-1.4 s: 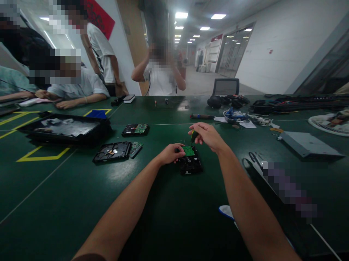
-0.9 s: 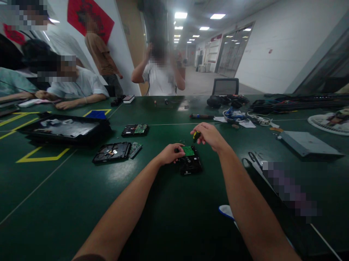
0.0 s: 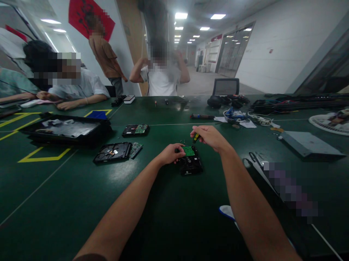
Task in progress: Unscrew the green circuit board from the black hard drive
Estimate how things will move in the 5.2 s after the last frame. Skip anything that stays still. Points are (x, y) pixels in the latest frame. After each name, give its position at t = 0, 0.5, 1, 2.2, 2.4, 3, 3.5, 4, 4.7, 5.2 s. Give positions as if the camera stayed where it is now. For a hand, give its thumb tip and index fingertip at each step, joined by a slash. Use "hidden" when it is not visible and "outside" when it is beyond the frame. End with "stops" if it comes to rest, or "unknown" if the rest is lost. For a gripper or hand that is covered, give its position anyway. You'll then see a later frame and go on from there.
right hand: (193, 127)/(192, 135) (194, 128)/(191, 132) (193, 126)/(190, 132) (192, 127)/(190, 131) (194, 127)/(195, 130) (195, 127)/(195, 131) (193, 129)/(194, 131) (192, 128)/(192, 132) (193, 128)/(193, 126) (195, 128)/(193, 124)

